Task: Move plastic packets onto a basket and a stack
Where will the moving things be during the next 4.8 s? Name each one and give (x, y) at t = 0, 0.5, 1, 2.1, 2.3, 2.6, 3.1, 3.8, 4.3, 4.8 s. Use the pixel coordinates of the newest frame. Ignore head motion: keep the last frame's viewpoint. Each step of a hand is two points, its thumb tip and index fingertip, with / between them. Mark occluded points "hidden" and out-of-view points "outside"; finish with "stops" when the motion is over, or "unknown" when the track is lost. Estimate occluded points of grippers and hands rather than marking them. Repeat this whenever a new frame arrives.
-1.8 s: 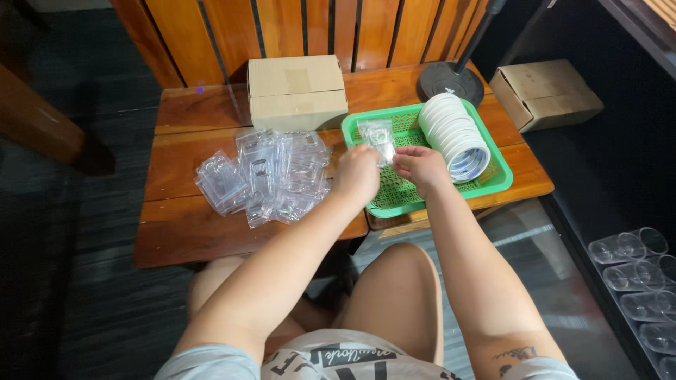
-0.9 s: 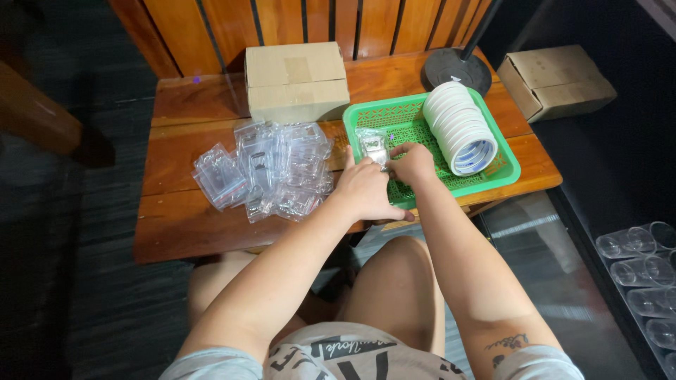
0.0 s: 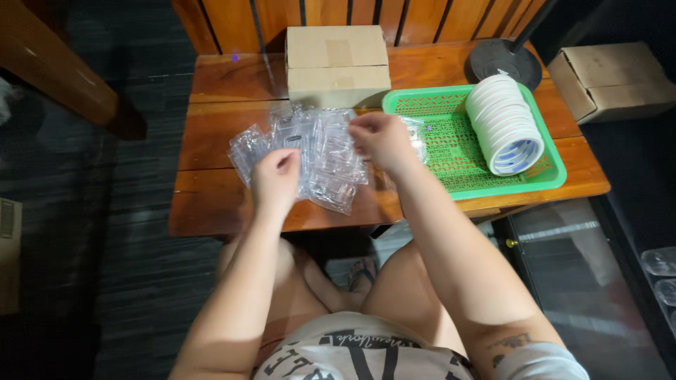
clear plastic packet with metal opener: hidden (292, 150) (292, 139) (426, 135) (423, 132) (411, 133) (408, 136) (410, 139) stops
clear plastic packet with metal opener: (249, 151) (249, 151) (249, 151) (249, 151) (249, 151) (249, 151) (249, 151) (249, 151) (249, 151) (259, 162)
left hand: (298, 156)/(298, 151) (288, 167)/(286, 160) (288, 157)/(281, 144) (417, 142)/(420, 123) (416, 144)/(416, 131) (419, 160)/(412, 157) (432, 170)/(413, 168) (351, 167)/(350, 158) (248, 178)/(244, 171) (257, 153)/(239, 126)
right hand: (350, 131)/(352, 125) (301, 150)/(308, 147) (306, 153)/(307, 150) (439, 144)/(441, 122) (434, 141)/(443, 118) (421, 144)/(428, 125) (420, 150)/(421, 133) (382, 133)/(386, 122) (328, 174)/(329, 162) (284, 197)/(284, 186)

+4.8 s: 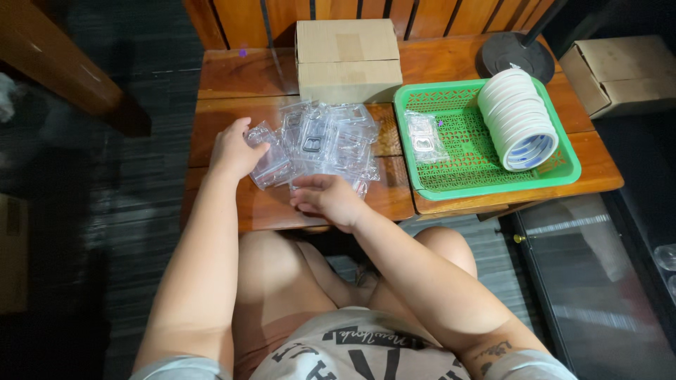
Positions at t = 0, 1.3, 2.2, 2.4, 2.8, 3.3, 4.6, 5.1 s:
clear plastic packet with metal opener: (268, 158) (378, 131) (428, 126) (425, 126) (422, 128) (421, 137) stops
clear plastic packet with red zip line: hidden (260, 159) (260, 159) (260, 159) (260, 159) (260, 159) (265, 162) (287, 153)
left hand: (267, 149)/(248, 122) (356, 135)/(340, 126) (424, 148)/(419, 153) (429, 146)/(423, 154) (434, 152)/(424, 156) (322, 161)/(321, 155) (260, 155)/(255, 150) (276, 136)/(277, 120)
right hand: (295, 194)/(295, 182) (384, 145)/(393, 149) (435, 128)/(439, 120) (435, 130)/(438, 121) (431, 131)/(435, 124) (408, 115)/(413, 104) (279, 176)/(282, 168) (296, 175)/(297, 166)

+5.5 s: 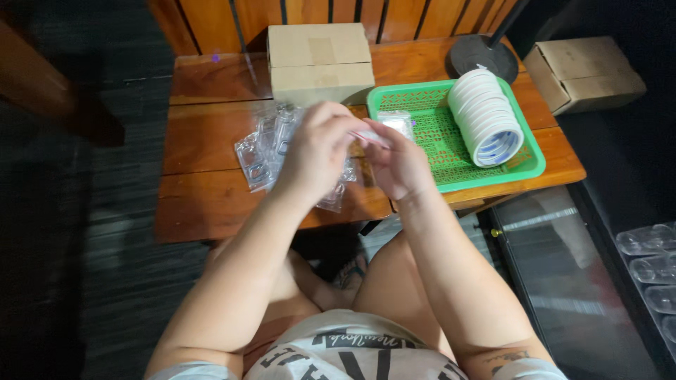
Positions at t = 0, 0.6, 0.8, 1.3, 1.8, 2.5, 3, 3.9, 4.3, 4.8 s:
clear plastic packet with red zip line: (367, 136) (407, 133) (402, 129) (398, 126) (401, 129) (404, 133) stops
clear plastic packet with metal opener: hidden hidden hidden hidden hidden (291, 135) (299, 137) (374, 123) (424, 123) (439, 128)
left hand: (351, 132)/(364, 129) (412, 152)/(411, 156) (410, 148)/(405, 155) (407, 143)/(399, 154) (319, 135)/(320, 134) (285, 148)/(274, 145) (301, 152)/(292, 148) (364, 147)/(361, 131) (426, 157)/(418, 134) (455, 157)/(438, 151)
right hand: (374, 128)/(366, 125) (417, 132)/(421, 118) (413, 131)/(419, 114) (403, 134)/(407, 121) (374, 112)/(376, 104) (307, 155)/(311, 148) (311, 154)/(318, 149) (383, 145)/(387, 131) (439, 141)/(443, 127) (453, 142)/(449, 135)

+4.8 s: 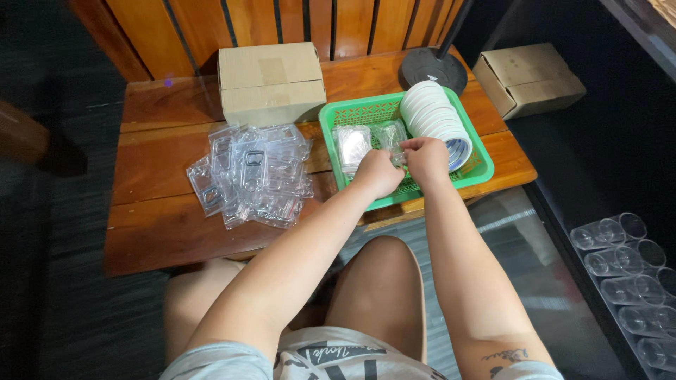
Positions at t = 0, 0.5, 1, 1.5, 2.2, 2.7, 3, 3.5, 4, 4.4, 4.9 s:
left hand: (405, 169)/(391, 163) (392, 179)/(386, 167) (371, 200)/(367, 183) (370, 213)/(356, 208) (370, 218)/(354, 208) (368, 217)/(354, 209) (368, 217)/(362, 204) (248, 175)/(244, 167) (255, 189)/(249, 178) (258, 179)/(255, 176) (265, 164)/(253, 168)
right hand: (406, 153)/(402, 147) (400, 154)/(390, 153) (380, 180)/(376, 173) (370, 187)/(372, 190) (370, 184)/(375, 195) (368, 184)/(375, 198) (369, 186)/(375, 199) (292, 183)/(292, 171) (261, 187)/(268, 178) (258, 187)/(270, 178) (258, 189)/(261, 178)

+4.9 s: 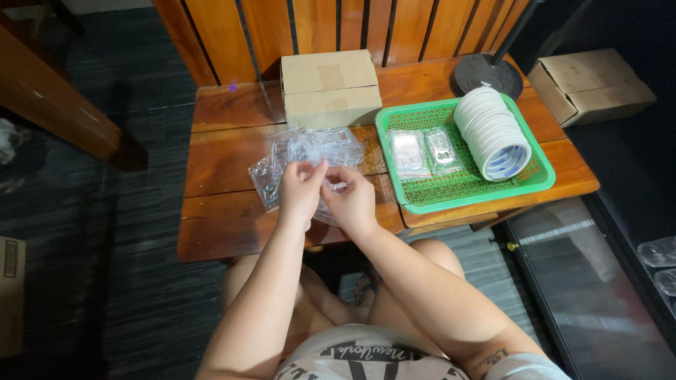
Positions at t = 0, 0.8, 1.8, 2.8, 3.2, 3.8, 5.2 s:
clear plastic packet with dark metal opener: (314, 158) (415, 141) (439, 135) (444, 144) stops
clear plastic packet with metal opener: (264, 183) (264, 183) (264, 183) (267, 183) (268, 184) (272, 190) (401, 151)
left hand: (328, 161)/(314, 165) (417, 148)/(406, 148) (460, 149)/(448, 156) (281, 170)/(272, 163) (256, 174)/(243, 167) (263, 178)/(258, 168) (384, 130)/(377, 127)
right hand: (320, 184)/(323, 174) (426, 172)/(429, 158) (448, 152)/(444, 152) (362, 177)/(358, 168) (301, 202)/(297, 189) (284, 210)/(286, 197) (422, 172)/(425, 163)

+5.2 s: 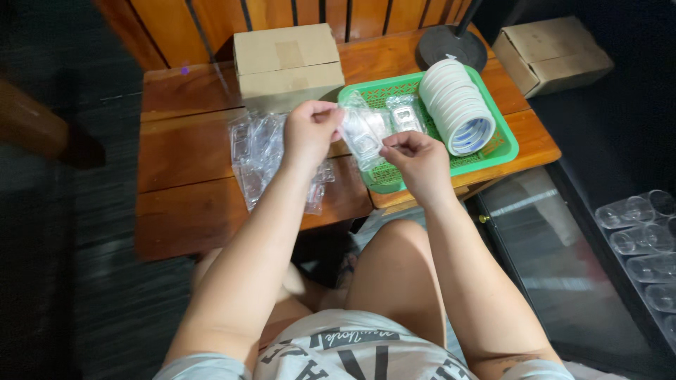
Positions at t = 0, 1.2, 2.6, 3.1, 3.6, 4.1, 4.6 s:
clear plastic packet with metal opener: (361, 131) (410, 123) (407, 123) (407, 123) (407, 123) (407, 123) hidden
clear plastic packet with red zip line: (301, 187) (301, 187) (302, 195) (300, 192) (307, 208) (316, 189) (399, 122)
left hand: (342, 109)/(335, 107) (395, 107)/(395, 109) (295, 219)/(295, 207) (284, 207)/(286, 204) (301, 214)/(302, 213) (305, 196)/(282, 167) (381, 141)/(371, 131)
right hand: (383, 152)/(386, 141) (426, 143)/(422, 136) (315, 224)/(321, 205) (318, 212)/(320, 211) (315, 219)/(312, 212) (332, 205)/(334, 196) (405, 151)/(429, 129)

